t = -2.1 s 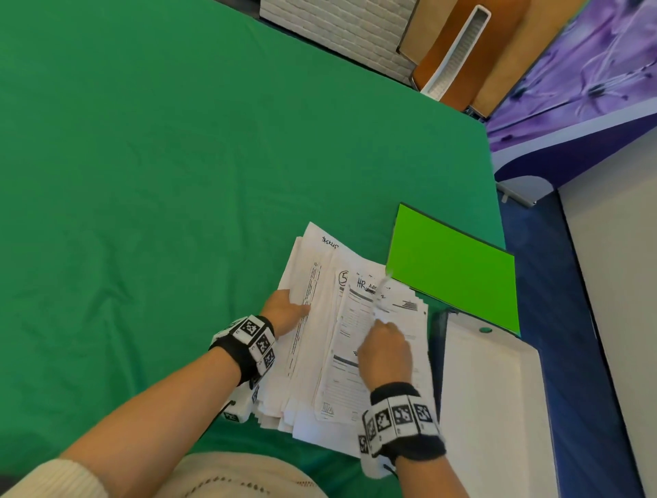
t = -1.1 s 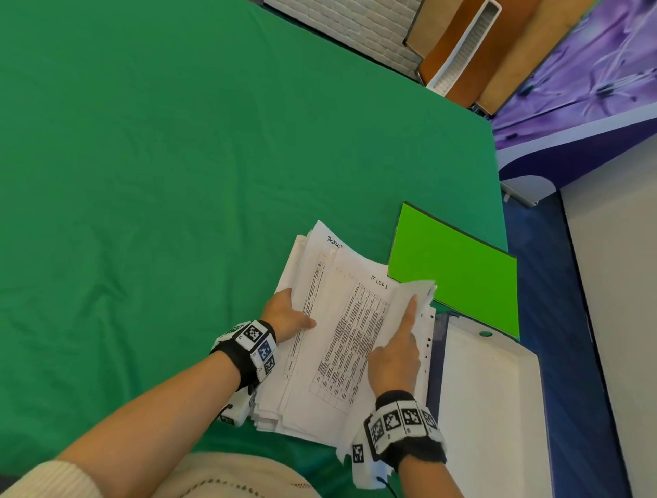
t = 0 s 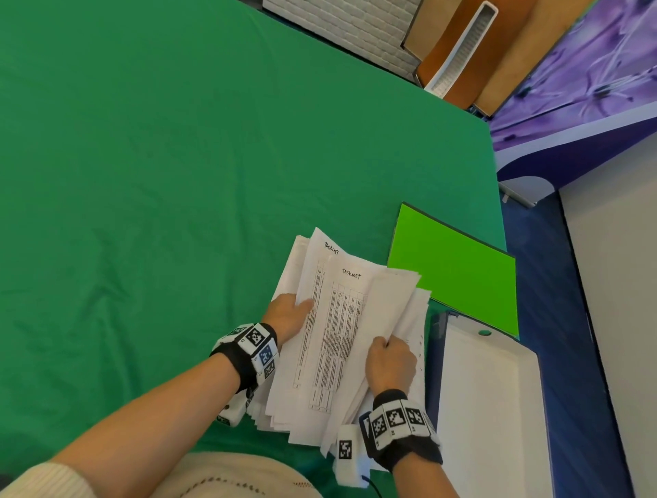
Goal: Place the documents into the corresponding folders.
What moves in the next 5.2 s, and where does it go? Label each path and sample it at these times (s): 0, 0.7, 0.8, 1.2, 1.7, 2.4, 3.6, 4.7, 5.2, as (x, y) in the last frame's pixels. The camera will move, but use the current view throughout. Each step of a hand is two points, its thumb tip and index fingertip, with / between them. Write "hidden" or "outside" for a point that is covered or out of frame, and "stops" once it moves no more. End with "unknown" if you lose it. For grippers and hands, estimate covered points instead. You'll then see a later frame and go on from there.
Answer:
left hand: (313, 298)/(313, 309) (322, 290)/(317, 293) (323, 288)/(315, 293) (347, 304)/(318, 300) (344, 277)/(357, 306) (303, 316)/(282, 302) (339, 331)/(342, 314) (347, 309)/(345, 323) (307, 319)/(288, 310)
right hand: (387, 338)/(377, 349) (384, 324)/(367, 344) (387, 325)/(370, 343) (385, 318)/(357, 333) (332, 318)/(338, 324) (366, 337)/(367, 337) (360, 323)/(358, 329) (360, 310)/(355, 335) (375, 324)/(372, 333)

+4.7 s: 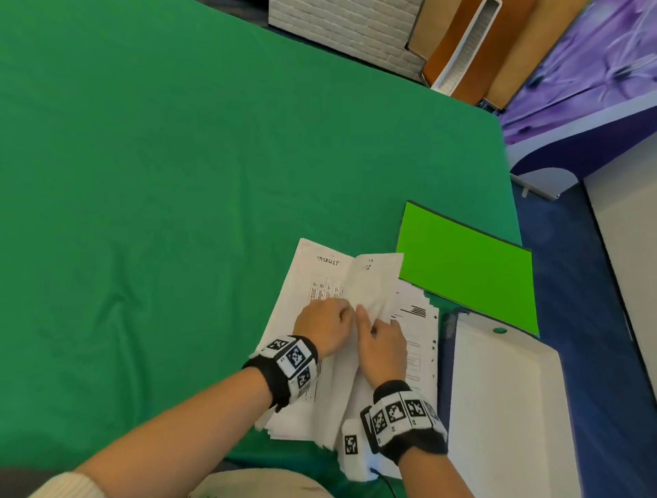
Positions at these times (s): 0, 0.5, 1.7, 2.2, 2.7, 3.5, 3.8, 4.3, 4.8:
stack of printed white documents: (347, 351) (349, 353) (350, 352) (348, 352) (347, 356) (340, 352) (339, 352) (352, 381) (347, 358)
printed task list sheet: hidden hidden hidden hidden (283, 295) (254, 196) (255, 184) (305, 266) (282, 324)
left hand: (348, 308)/(348, 322) (311, 319)/(292, 312) (342, 305)/(332, 311) (369, 319)/(341, 316) (251, 257)/(245, 275) (218, 179)/(218, 212) (218, 171)/(215, 205) (268, 234)/(263, 252) (257, 281)/(254, 293)
right hand: (362, 308)/(360, 334) (379, 322)/(377, 332) (379, 324)/(385, 325) (363, 325)/(375, 324) (374, 328)/(380, 327) (355, 322)/(349, 306) (360, 332)/(362, 304) (378, 333)/(391, 304) (346, 314)/(336, 338)

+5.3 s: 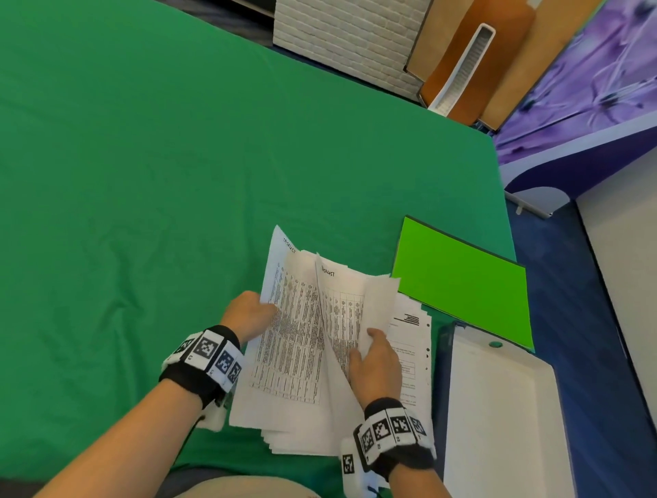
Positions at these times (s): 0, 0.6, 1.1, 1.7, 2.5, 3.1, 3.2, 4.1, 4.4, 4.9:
left hand: (272, 308)/(272, 317) (285, 298)/(291, 320) (344, 296)/(361, 317) (306, 322)/(294, 326) (360, 347)/(338, 323) (306, 318)/(303, 336) (323, 311)/(319, 339) (310, 335)/(295, 337) (312, 308)/(304, 325) (293, 318)/(295, 319)
right hand: (355, 345)/(370, 328) (374, 336)/(385, 322) (345, 325)/(346, 338) (369, 349)/(390, 314) (364, 332)/(359, 352) (383, 327)/(371, 354) (379, 321)/(368, 352) (371, 334)/(372, 335) (371, 331)/(374, 331) (370, 327)/(371, 329)

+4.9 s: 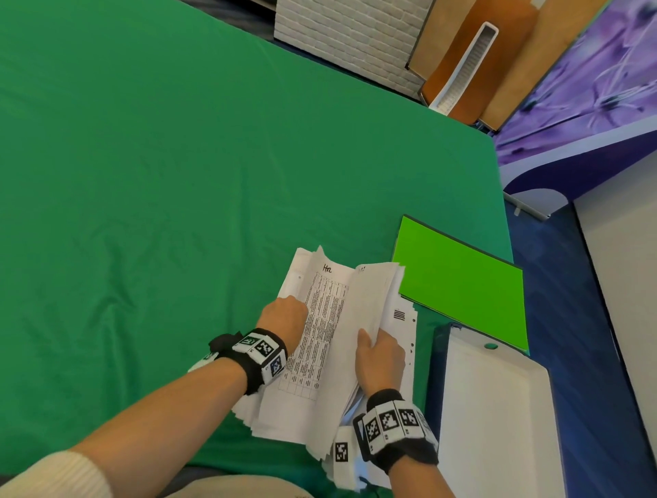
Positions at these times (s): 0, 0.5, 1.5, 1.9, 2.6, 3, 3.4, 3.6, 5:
left hand: (288, 317)/(290, 317) (351, 315)/(345, 318) (290, 319)/(293, 322) (309, 318)/(315, 330) (306, 331)/(285, 323) (304, 335)/(281, 318) (296, 328)/(290, 327) (296, 314)/(299, 316) (311, 270)/(297, 292)
right hand: (365, 327)/(367, 329) (369, 319)/(355, 338) (369, 331)/(369, 335) (369, 329)/(368, 333) (371, 329)/(368, 337) (372, 329)/(369, 335) (371, 331)/(369, 336) (371, 329)/(371, 330) (380, 325)/(378, 335)

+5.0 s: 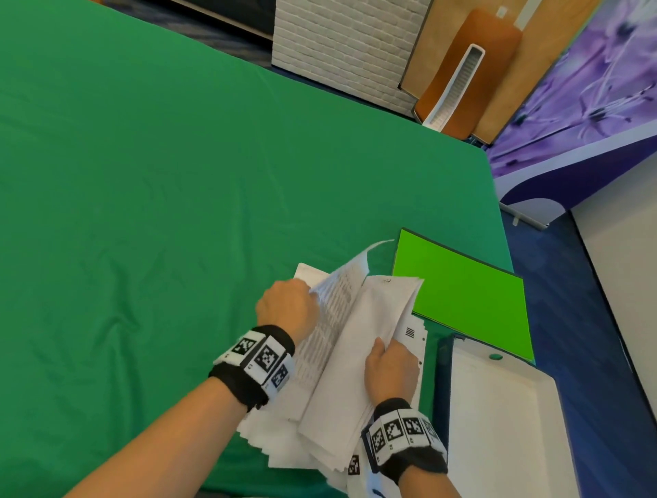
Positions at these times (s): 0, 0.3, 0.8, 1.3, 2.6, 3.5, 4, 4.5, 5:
white sheet with printed table: (328, 323) (306, 231) (302, 208) (300, 306) hidden hidden hidden hidden hidden
left hand: (312, 284)/(299, 307) (285, 195)/(281, 228) (276, 173)/(273, 204) (284, 272)/(274, 291) (326, 325)/(308, 328) (330, 326)/(327, 326) (346, 334)/(328, 337) (301, 326)/(298, 330) (327, 316)/(323, 333)
right hand: (382, 338)/(381, 348) (362, 327)/(354, 351) (381, 358)/(373, 340) (384, 357)/(406, 323) (370, 346)/(371, 338) (364, 337)/(353, 346) (348, 326)/(347, 339) (362, 346)/(358, 360) (376, 354)/(366, 337)

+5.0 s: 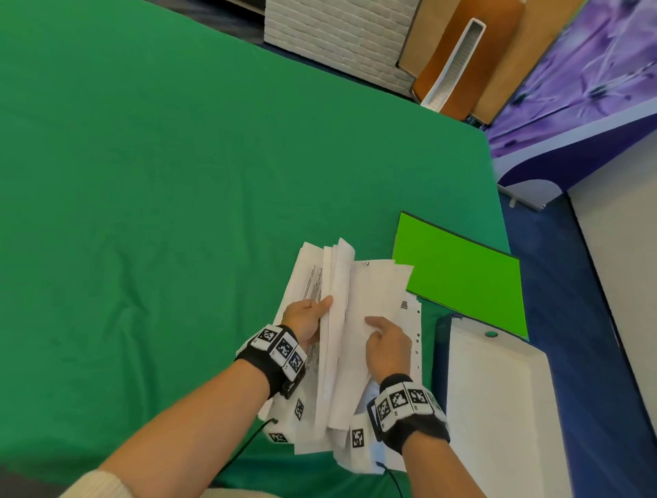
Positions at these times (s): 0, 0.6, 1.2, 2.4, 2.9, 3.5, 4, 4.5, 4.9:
stack of printed white documents: (344, 354) (347, 354) (341, 352) (341, 352) (341, 335) (336, 344) (349, 339) (339, 341) (331, 340)
left hand: (331, 297)/(327, 314) (306, 289)/(307, 303) (300, 314)/(282, 304) (312, 326)/(300, 329) (290, 277)/(279, 297) (319, 331)/(296, 306) (293, 312)/(293, 298) (293, 298)/(290, 294) (315, 295)/(305, 312)
right hand: (379, 332)/(369, 317) (380, 324)/(375, 331) (375, 335)/(385, 310) (385, 331)/(396, 303) (415, 339)/(398, 326) (357, 332)/(382, 317) (422, 336)/(433, 329) (435, 330)/(439, 321) (362, 331)/(382, 306)

